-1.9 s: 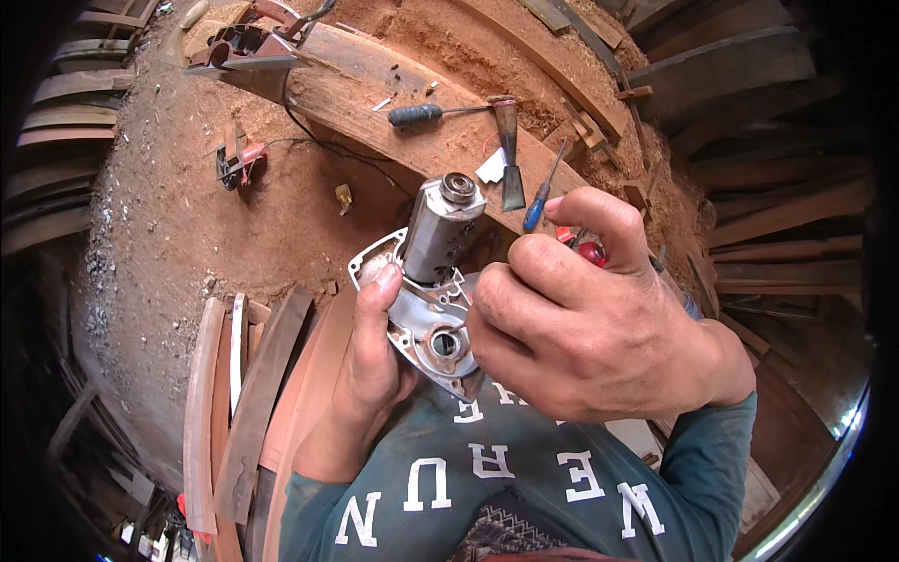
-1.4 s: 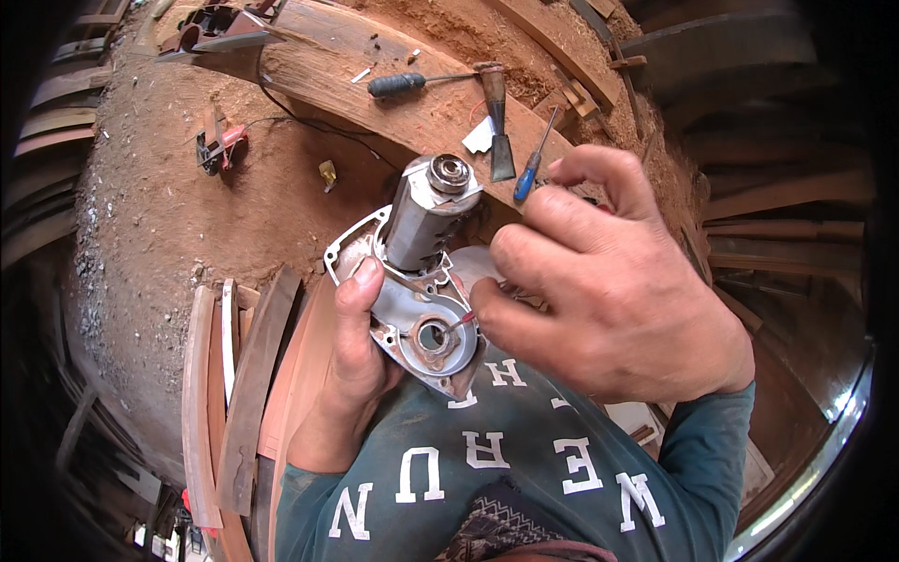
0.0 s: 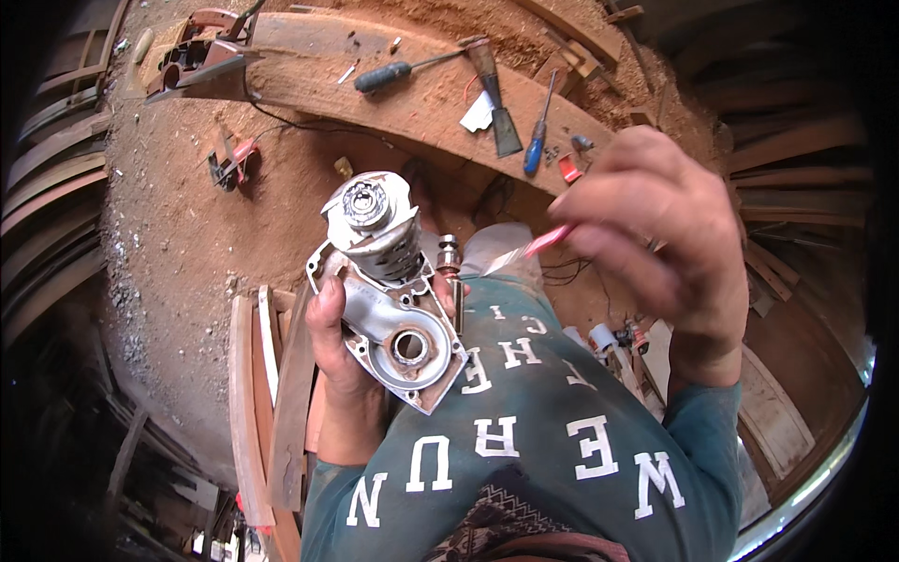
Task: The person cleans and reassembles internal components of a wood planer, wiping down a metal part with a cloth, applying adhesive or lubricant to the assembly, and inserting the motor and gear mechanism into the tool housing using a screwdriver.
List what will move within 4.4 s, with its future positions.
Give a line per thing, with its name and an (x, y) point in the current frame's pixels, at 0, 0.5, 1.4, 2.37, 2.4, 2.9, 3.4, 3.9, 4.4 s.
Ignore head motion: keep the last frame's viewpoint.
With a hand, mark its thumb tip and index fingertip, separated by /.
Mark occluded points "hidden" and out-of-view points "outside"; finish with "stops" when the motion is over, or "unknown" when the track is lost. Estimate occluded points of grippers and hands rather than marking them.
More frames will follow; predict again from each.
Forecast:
metal planer side housing with cutter drum: (385, 292) (362, 274) (393, 251) (406, 214) (408, 214) (400, 212) (412, 238) (435, 233) (439, 248)
motor rotor with black fan: (451, 288) (441, 294) (460, 287) (458, 295) (458, 295) (523, 264) (529, 299) (501, 319) (487, 326)
thin red-handled blade tool: (531, 249) (596, 154) (554, 170) (579, 208) (579, 208) (579, 208) hidden hidden hidden
left hand: (311, 275)/(401, 221) (302, 260)/(390, 208) (327, 235)/(418, 198) (337, 197)/(420, 189) (337, 197)/(421, 189) (329, 188)/(417, 195) (311, 217)/(425, 189) (336, 206)/(446, 168) (352, 223)/(478, 165)
right hand: (576, 242)/(575, 204) (595, 168)/(597, 156) (527, 157)/(532, 157) (468, 284)/(474, 252) (468, 283)/(475, 253) (516, 289)/(529, 252) (562, 312)/(557, 286) (548, 329)/(536, 290) (551, 330)/(542, 303)

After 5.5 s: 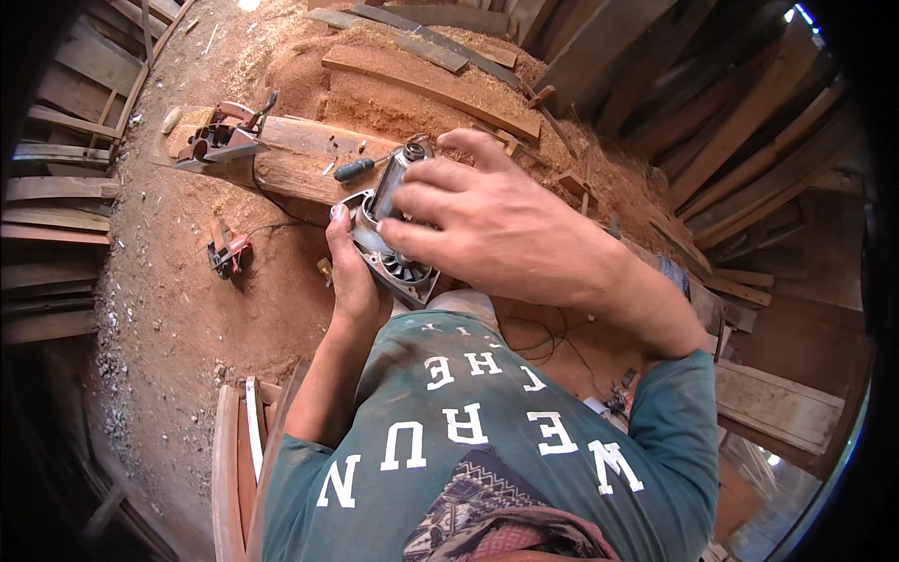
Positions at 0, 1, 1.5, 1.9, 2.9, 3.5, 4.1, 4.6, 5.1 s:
metal planer side housing with cutter drum: (382, 232) (384, 208) (361, 199) (362, 207) (354, 204) (348, 211) (373, 240) (401, 248) (415, 245)
motor rotor with black fan: (405, 263) (437, 182) (413, 181) (410, 194) (409, 192) (379, 198) (373, 262) (398, 287) hidden
left hand: (332, 205)/(392, 190) (357, 211)/(395, 186) (348, 223)/(366, 186) (355, 235)/(381, 191) (355, 233)/(364, 198) (337, 242)/(366, 181) (360, 277)/(374, 211) (358, 272)/(391, 301) (441, 302)/(442, 291)
right hand: (427, 251)/(406, 229) (436, 184)/(411, 166) (457, 200)/(450, 171) (403, 286)/(425, 188) (428, 216)/(425, 169) (391, 259)/(411, 198) (415, 275)/(412, 254) (440, 283)/(447, 256) (451, 314)/(432, 273)

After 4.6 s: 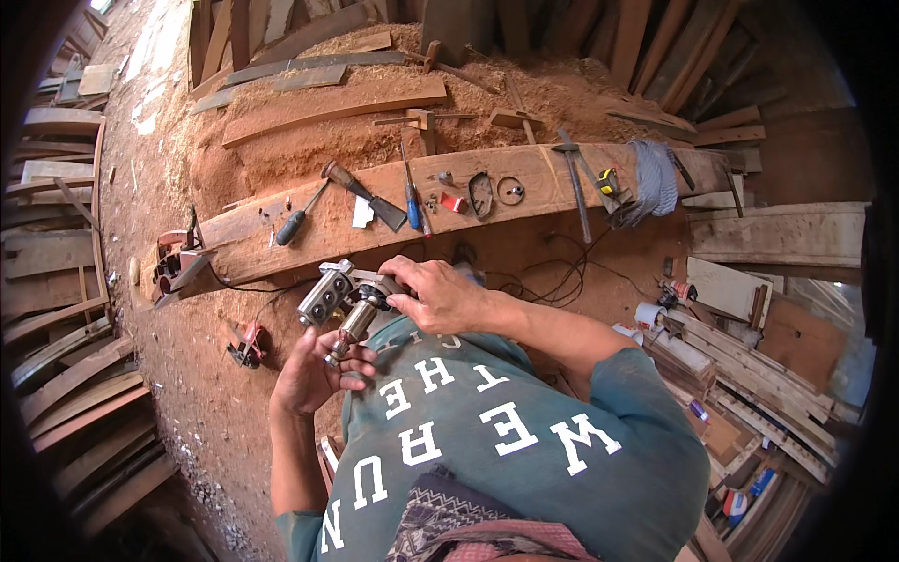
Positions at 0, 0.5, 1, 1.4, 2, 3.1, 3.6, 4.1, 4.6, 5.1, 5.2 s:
metal planer side housing with cutter drum: (341, 288) (343, 284) (376, 280) (389, 309) (348, 309) (305, 291) (306, 284) (321, 286) (341, 275) (347, 272) (341, 279)
small metal pulley nut: (514, 191) (514, 191) (514, 191) (514, 191) (514, 191) (514, 191) (523, 177) (520, 179) (465, 298) (369, 310) (345, 313)
left hand: (314, 331)/(361, 337) (402, 317)/(399, 306) (398, 305)/(389, 279) (382, 339)/(380, 316) (368, 340)/(364, 322) (340, 313)/(344, 313) (342, 300)/(342, 295) (351, 310)/(340, 294) (365, 303)/(356, 283) (387, 299)/(363, 269) (388, 301)/(360, 267)
right hand: (393, 300)/(387, 272) (399, 334)/(358, 308) (397, 346)/(375, 299) (541, 183)/(540, 179) (515, 190)/(517, 181) (532, 211)/(533, 213) (520, 179)/(524, 172) (522, 186)/(518, 173) (468, 302)/(459, 292) (403, 320)/(368, 305) (370, 318)/(330, 308)

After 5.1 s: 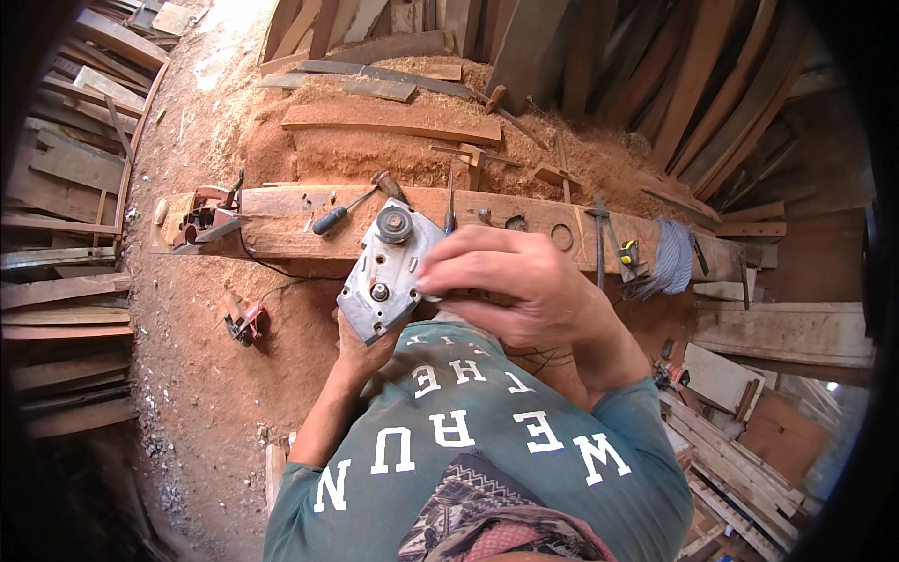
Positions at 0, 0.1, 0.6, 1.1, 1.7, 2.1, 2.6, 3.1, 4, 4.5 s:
metal planer side housing with cutter drum: (386, 270) (380, 274) (376, 299) (372, 289) (364, 298) (380, 293) (352, 276) (368, 296) (371, 296) (375, 306)
small metal pulley nut: (426, 292) (402, 291) (386, 301) (379, 296) (376, 292) (388, 290) (345, 280) (353, 284) (369, 292) (373, 301)
left hand: (416, 304)/(402, 271) (417, 305)/(401, 267) (420, 319)/(408, 285) (417, 321)/(396, 283) (405, 315)/(398, 292) (397, 313)/(387, 287) (378, 310)/(369, 288) (377, 315)/(362, 300) (392, 321)/(380, 294) (392, 327)/(378, 299)
right hand: (446, 314)/(425, 289) (416, 305)/(387, 284) (392, 323)/(374, 291) (385, 316)/(365, 286) (370, 316)/(374, 284) (368, 283)/(371, 258) (346, 306)/(361, 273) (350, 286)/(384, 277) (374, 308)/(366, 279) (374, 319)/(358, 294)

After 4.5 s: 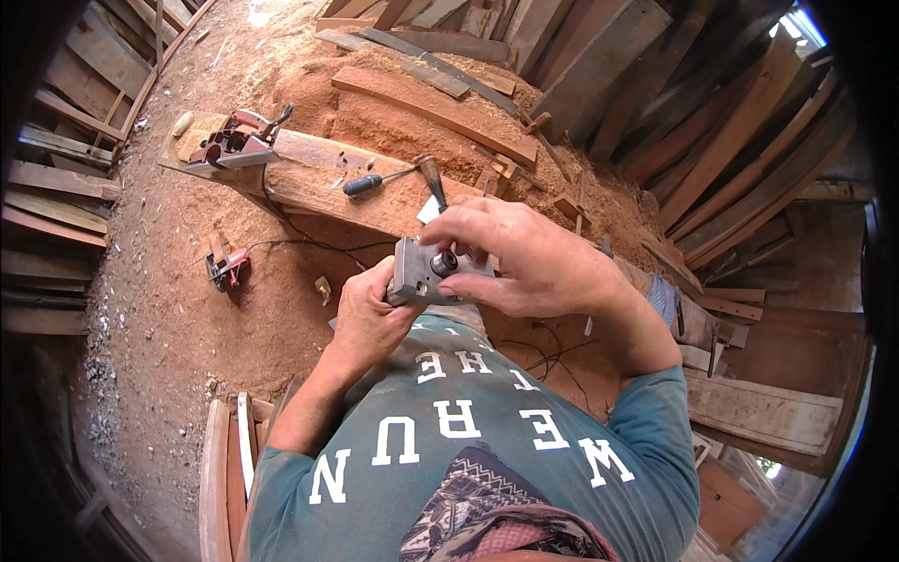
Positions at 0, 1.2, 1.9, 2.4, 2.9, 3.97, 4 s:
metal planer side housing with cutter drum: (424, 273) (399, 283) (372, 286) (334, 276) (288, 262) (246, 247) (216, 240)
small metal pulley nut: (444, 263) (416, 274) (372, 284) (308, 264) (254, 246) (246, 249) (217, 239)
left hand: (436, 297)/(428, 266) (416, 298)/(409, 275) (388, 308)/(374, 290) (346, 297)/(334, 275) (303, 274)/(289, 255) (238, 275)/(232, 255) (235, 273)/(230, 253)
right hand: (450, 278)/(440, 250) (421, 288)/(397, 244) (381, 290)/(358, 247) (325, 275)/(296, 233) (266, 256)/(234, 209) (207, 269)/(170, 190) (206, 269)/(170, 188)

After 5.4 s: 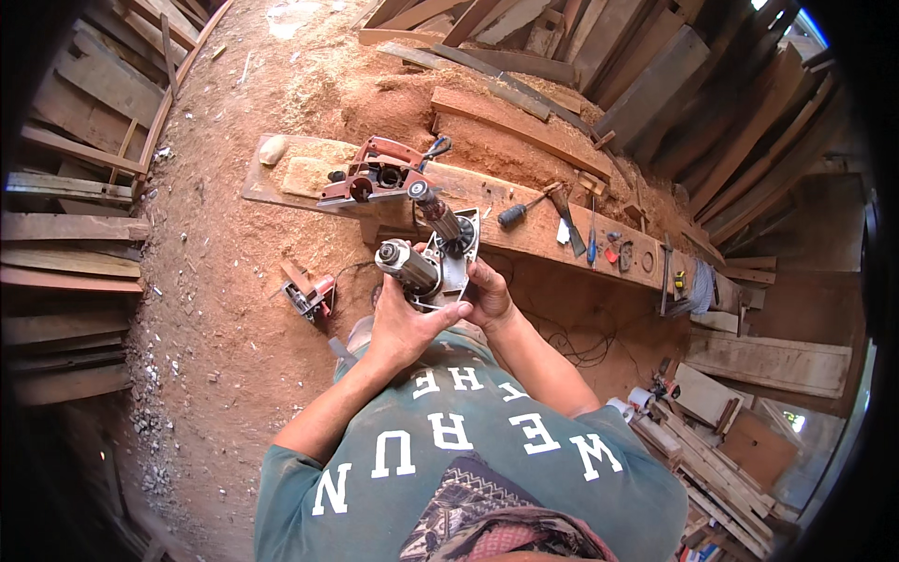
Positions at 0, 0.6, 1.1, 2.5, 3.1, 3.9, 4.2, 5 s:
metal planer side housing with cutter drum: (428, 271) (432, 262) (456, 274) (478, 250) (449, 256) (445, 265) stops
motor rotor with black fan: (442, 221) (437, 229) (460, 239) (511, 231) (482, 230) (481, 240) stops
small plastic glue bottle: (614, 236) (614, 236) (614, 236) (578, 223) (550, 227) (546, 242) (545, 238) (538, 239)
left hand: (466, 309)/(412, 248) (433, 296)/(417, 269) (473, 304)/(439, 264) (489, 288)/(463, 217) (464, 292)/(429, 220) (456, 300)/(424, 225) stops
right hand: (476, 264)/(426, 242) (464, 276)/(453, 228) (600, 251)/(616, 247) (598, 233)/(605, 206) (581, 239)/(584, 216) (584, 258)/(584, 236) (583, 256)/(581, 234) (575, 258)/(577, 233)

